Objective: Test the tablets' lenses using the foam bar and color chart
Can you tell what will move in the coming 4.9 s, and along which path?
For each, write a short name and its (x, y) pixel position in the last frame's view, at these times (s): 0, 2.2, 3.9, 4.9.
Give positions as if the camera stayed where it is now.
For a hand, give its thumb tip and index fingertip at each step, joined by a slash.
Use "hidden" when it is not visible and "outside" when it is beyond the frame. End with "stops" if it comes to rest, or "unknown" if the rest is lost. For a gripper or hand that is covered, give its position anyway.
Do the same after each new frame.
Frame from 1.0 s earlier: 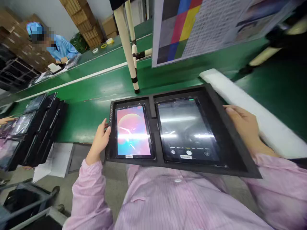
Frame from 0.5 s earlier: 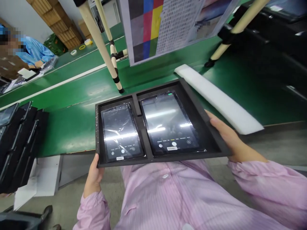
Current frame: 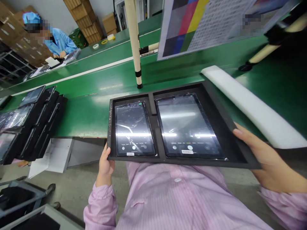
black foam tray with two tablets: (168, 127) (113, 122) (104, 61) (104, 61)
black tablet with wrinkled film: (17, 118) (17, 118) (17, 118) (37, 114)
black tablet: (5, 144) (5, 144) (5, 144) (54, 133)
flat black tablet tray: hidden (19, 119) (33, 123) (45, 119)
left hand: (109, 147)/(110, 140) (75, 148)/(80, 149) (25, 157)/(34, 153) (83, 130)/(83, 126)

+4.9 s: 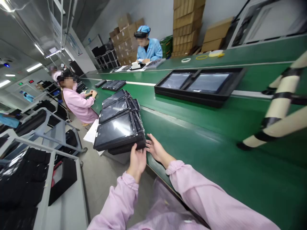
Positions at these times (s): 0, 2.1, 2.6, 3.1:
black tablet: (114, 98) (120, 109) (161, 152) (210, 185)
black tablet with wrinkled film: (114, 110) (143, 123) (260, 229) outside
black tablet: (115, 130) (192, 145) hidden hidden
flat black tablet tray: (120, 121) (162, 141) hidden hidden
left hand: (136, 144)/(137, 141) (101, 109)/(107, 109) (139, 160)/(147, 165) (205, 218)/(186, 190)
right hand: (151, 133)/(145, 134) (271, 179)/(271, 157) unknown

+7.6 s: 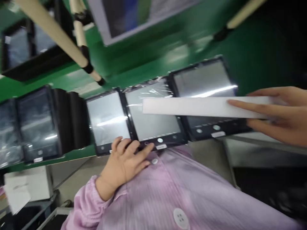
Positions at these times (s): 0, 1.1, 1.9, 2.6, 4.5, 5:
white foam bar: hidden outside (275, 105) (262, 77) (272, 91) (272, 91)
black tablet: (108, 121) (108, 121) (108, 121) (108, 121) (108, 121) (102, 84)
left hand: (149, 161)/(152, 148) (222, 149)/(231, 139) (172, 146)/(184, 136) (179, 153)/(182, 142) unknown

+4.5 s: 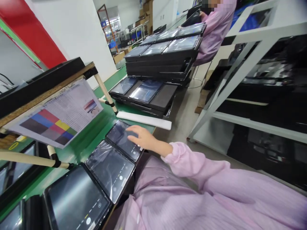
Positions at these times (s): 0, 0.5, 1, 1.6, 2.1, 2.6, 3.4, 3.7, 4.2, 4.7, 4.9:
black tablet: (77, 201) (65, 168) (82, 145) (79, 140) (78, 143) (75, 176) (80, 197) (79, 208) (73, 211) stops
black tablet with wrinkled film: (109, 167) (109, 167) (109, 167) (109, 167) (109, 167) (109, 167) (109, 167) (109, 167) (113, 165) (114, 168) (94, 162)
right hand: (129, 138)/(126, 132) (98, 164)/(88, 148) (105, 142)/(99, 150) (107, 138)/(100, 149) (108, 141)/(99, 150) (86, 171)/(71, 143) (80, 160)/(74, 141) (102, 141)/(105, 140) (96, 139)/(102, 140) (99, 139)/(99, 139) (92, 145)/(91, 134)

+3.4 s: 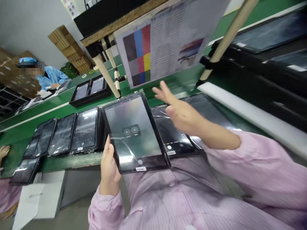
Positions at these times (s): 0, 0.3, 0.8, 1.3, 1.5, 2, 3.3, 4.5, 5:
black tablet: (134, 133) (127, 137) stops
black tablet with wrinkled film: (170, 131) (170, 131) (163, 130) (178, 139) (181, 117) (220, 84) (227, 95) (172, 122) (170, 122)
black tablet: (211, 115) (211, 115) (211, 115) (211, 115) (211, 115) (211, 115) (211, 115) (205, 122) (220, 124)
left hand: (111, 142)/(110, 134) (112, 137)/(111, 133) (152, 162)/(156, 164) (158, 159)/(159, 144) (143, 146)/(140, 133) (164, 134)/(128, 117) (138, 129)/(130, 117) (147, 129)/(142, 124) (200, 150)/(202, 153)
right hand: (165, 106)/(159, 83) (166, 103)/(165, 104) (159, 97)/(164, 103) (178, 98)/(174, 98) (189, 98)/(180, 85) (207, 79)/(173, 82) (243, 84)/(202, 68) (200, 93)/(199, 97) unknown

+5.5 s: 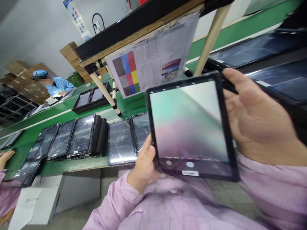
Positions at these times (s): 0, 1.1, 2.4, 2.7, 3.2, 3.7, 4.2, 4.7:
black tablet: (189, 127) (146, 107) (180, 120) (195, 129) (187, 125) stops
left hand: (154, 144)/(155, 131) (158, 138)/(122, 125) (154, 131)/(145, 121) (180, 132)/(169, 124) (152, 141)/(154, 134) (137, 138)/(136, 131) (119, 143)/(118, 138) (121, 147)/(123, 142)
right hand: (230, 87)/(217, 73) (186, 96)/(163, 97) (231, 91)/(203, 78) (218, 100)/(201, 101) (191, 123)/(183, 123) (194, 127)/(184, 124) (168, 136)/(162, 133) (162, 134)/(158, 132)

